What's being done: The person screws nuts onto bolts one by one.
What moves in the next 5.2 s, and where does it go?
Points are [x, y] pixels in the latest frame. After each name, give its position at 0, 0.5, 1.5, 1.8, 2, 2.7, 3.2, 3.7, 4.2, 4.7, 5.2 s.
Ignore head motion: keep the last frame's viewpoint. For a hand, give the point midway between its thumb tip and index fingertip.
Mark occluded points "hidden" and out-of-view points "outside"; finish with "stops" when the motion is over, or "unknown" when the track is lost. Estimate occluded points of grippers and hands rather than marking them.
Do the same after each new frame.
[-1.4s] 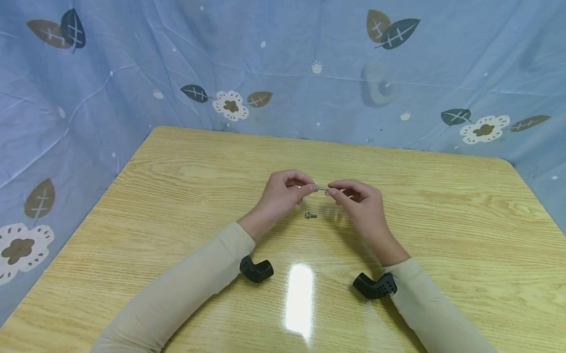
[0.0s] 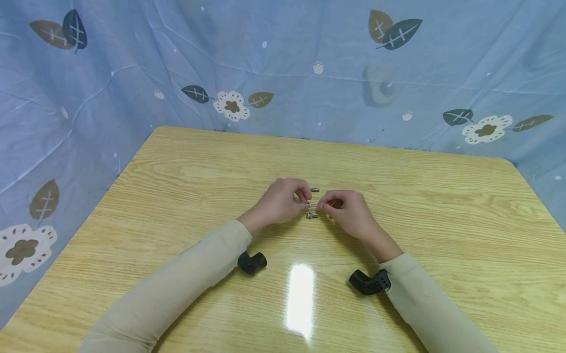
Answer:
left hand: [311, 206] [311, 207] [310, 207] [307, 202] [305, 194] [303, 187] [303, 189] stops
right hand: [320, 207] [319, 207] [320, 207] [326, 203] [329, 199] [331, 193] [330, 195] [329, 196] [328, 195] [329, 190] [328, 189]

